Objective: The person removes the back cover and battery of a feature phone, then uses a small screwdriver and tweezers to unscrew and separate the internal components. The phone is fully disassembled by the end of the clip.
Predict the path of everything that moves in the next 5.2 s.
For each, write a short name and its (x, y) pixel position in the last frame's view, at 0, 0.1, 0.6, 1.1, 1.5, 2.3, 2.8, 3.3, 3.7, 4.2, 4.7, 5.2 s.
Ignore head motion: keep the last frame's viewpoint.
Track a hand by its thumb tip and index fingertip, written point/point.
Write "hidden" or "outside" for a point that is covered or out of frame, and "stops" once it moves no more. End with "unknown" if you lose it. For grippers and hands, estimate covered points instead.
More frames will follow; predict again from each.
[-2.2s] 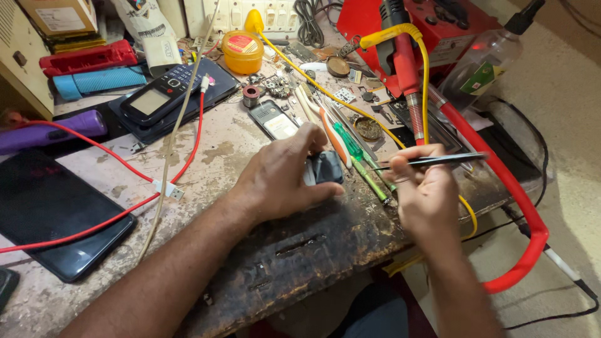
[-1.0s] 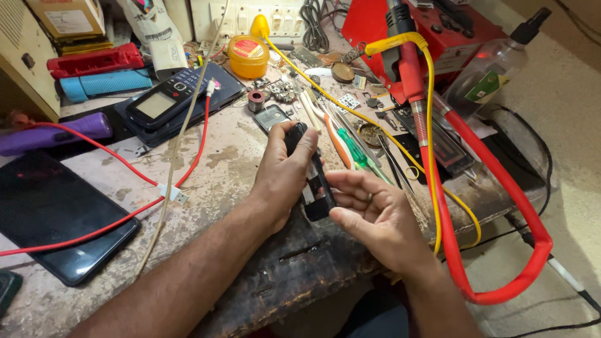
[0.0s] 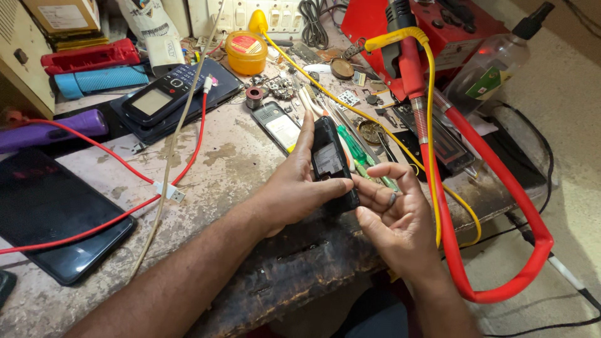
black feature phone with keypad housing: (332, 164) (332, 164) (332, 167) (334, 163) (333, 162) (340, 162) (341, 153) (321, 167) (326, 166) stops
metal tweezers: (390, 153) (390, 153) (390, 153) (390, 153) (390, 153) (390, 153) (390, 153) (390, 153) (388, 142) (426, 155) (419, 180) (411, 186)
left hand: (347, 185)/(305, 114) (346, 186)/(306, 114) (344, 194)/(299, 115) (347, 198)/(293, 113) (347, 195)/(292, 113) (352, 194)/(306, 107) (348, 189)/(312, 110) (340, 143)/(322, 114) (335, 146)/(323, 134) (334, 157)/(319, 135) (330, 157)/(320, 132) (332, 156)/(322, 130)
right hand: (360, 211)/(373, 174) (360, 210)/(372, 171) (357, 210)/(374, 181) (356, 209)/(379, 185) (354, 205)/(380, 186) (357, 209)/(384, 193) (351, 201)/(379, 189) (355, 208)/(353, 185) (394, 163)/(401, 162) (410, 149)/(424, 146) (372, 177)/(403, 171) (370, 176)/(392, 169)

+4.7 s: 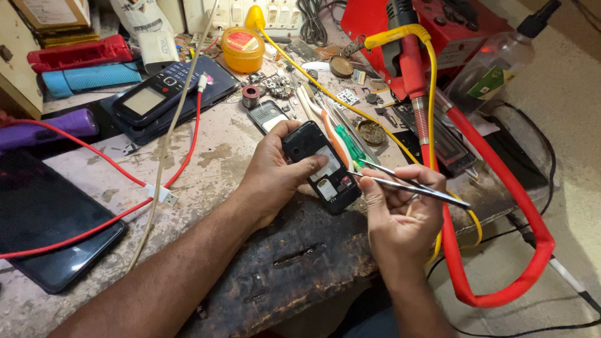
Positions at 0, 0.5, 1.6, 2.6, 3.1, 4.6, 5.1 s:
black feature phone with keypad housing: (321, 168) (322, 169) (326, 166) (318, 162) (319, 166) (318, 170) (321, 191)
metal tweezers: (413, 186) (405, 192) (413, 158) (392, 214) (404, 189) (422, 178) (429, 183)
left hand: (324, 161)/(314, 134) (326, 159)/(316, 132) (329, 146)/(335, 131) (288, 121)/(318, 118) (293, 127)/(314, 125) (288, 117)/(317, 119) (313, 121)/(350, 162)
right hand: (367, 180)/(398, 174) (365, 179)/(387, 172) (379, 165)/(394, 151) (351, 189)/(373, 187) (355, 165)/(380, 163) (384, 164)/(393, 151) (389, 165)/(393, 159)

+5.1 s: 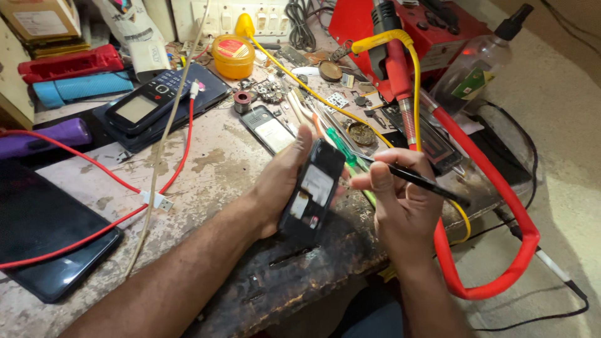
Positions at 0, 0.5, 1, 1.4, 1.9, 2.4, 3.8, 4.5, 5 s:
black feature phone with keypad housing: (313, 192) (329, 173) (316, 161) (319, 166) (319, 168) (318, 165) (320, 167) (320, 163) (319, 161)
metal tweezers: (415, 180) (408, 186) (414, 177) (410, 156) (401, 166) (388, 176) (399, 168) (401, 182) (375, 171)
left hand: (303, 123)/(341, 162) (275, 109)/(328, 154) (288, 123)/(315, 135) (320, 163)/(320, 146) (315, 161)/(318, 144) (318, 161)/(320, 144) (319, 163)/(319, 140) (288, 128)/(314, 135) (322, 181)/(321, 126)
right hand: (377, 164)/(381, 159) (373, 162)/(391, 148) (380, 162)/(383, 148) (368, 157)/(399, 138) (358, 161)/(385, 153) (346, 163)/(364, 162) (349, 163)/(357, 148) (387, 163)/(378, 145) (336, 199)/(355, 161)

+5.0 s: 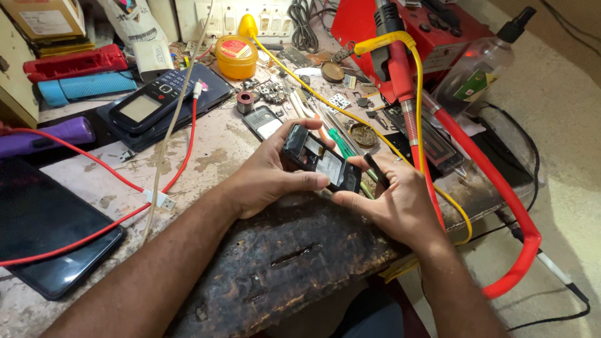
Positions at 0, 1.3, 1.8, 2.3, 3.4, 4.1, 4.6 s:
black feature phone with keypad housing: (320, 161) (330, 177) (328, 180) (327, 175) (310, 167) (318, 148) (300, 147)
metal tweezers: (377, 172) (390, 174) (392, 174) (390, 162) (333, 147) (413, 176) (395, 172)
black plastic rear phone frame: (322, 160) (334, 172) (337, 174) (355, 156) hidden (344, 148) (344, 148)
blue phone circuit board with screen: hidden hidden (330, 182) (327, 176) (310, 169) (319, 147) (301, 147)
left hand: (323, 182)/(322, 127) (329, 202)/(333, 155) (331, 200)/(333, 153) (329, 196)/(333, 151) (332, 202)/(328, 150) (308, 159)/(298, 131) (308, 161)/(306, 130)
right hand: (337, 200)/(356, 162) (351, 212)/(353, 175) (357, 213)/(359, 169) (357, 180)/(375, 159) (317, 157)/(323, 145) (438, 143)/(386, 159) (384, 149)/(355, 157)

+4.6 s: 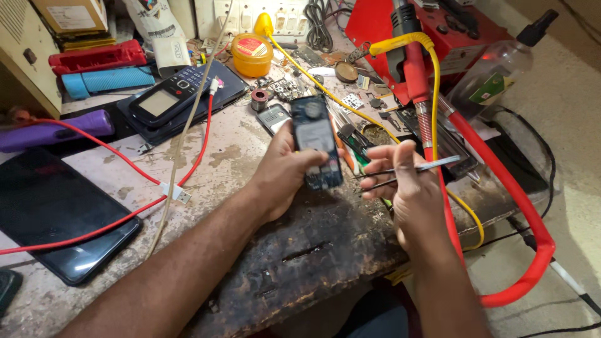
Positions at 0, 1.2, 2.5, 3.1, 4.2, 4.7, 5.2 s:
black feature phone with keypad housing: (316, 143) (315, 143) (319, 139) (329, 133) (269, 138) (250, 153) (270, 140)
metal tweezers: (411, 171) (398, 203) (384, 153) (372, 154) (375, 163) (353, 179) (344, 176)
blue phone circuit board with screen: (316, 143) (316, 144) (333, 143) (341, 151) (329, 174) (313, 197) (307, 194)
phone back cover with white and yellow battery: (273, 119) (273, 119) (273, 119) (273, 119) (292, 126) stops
left hand: (323, 157)/(322, 126) (306, 131)/(315, 123) (333, 141)/(316, 101) (343, 152)/(321, 114) (259, 168)/(246, 115) (231, 182)/(234, 138) (271, 163)/(266, 123)
right hand: (401, 148)/(370, 155) (350, 185)/(367, 182) (344, 168)/(342, 158) (348, 163)/(348, 162) (347, 178)/(339, 167) (334, 198)/(324, 188) (332, 196)/(333, 189)

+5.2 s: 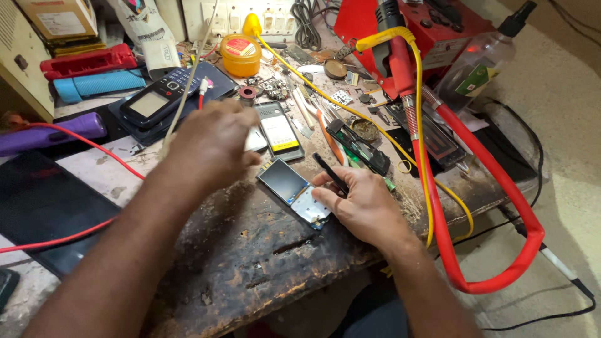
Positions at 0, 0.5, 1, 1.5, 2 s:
black feature phone with keypad housing: (254, 141) (216, 153) stops
metal tweezers: (331, 175) (333, 208) (321, 182) (365, 183) (412, 212)
blue phone circuit board with screen: (295, 193) (301, 204) (310, 211) (306, 205) (311, 207)
left hand: (259, 163)/(253, 125) (284, 233)/(305, 196) (304, 221)/(315, 159) (298, 220)/(327, 174) (299, 220)/(312, 200)
right hand: (319, 194)/(321, 188) (319, 226)/(318, 201) (304, 196)/(305, 187) (351, 192)/(348, 170) (399, 200)/(378, 175)

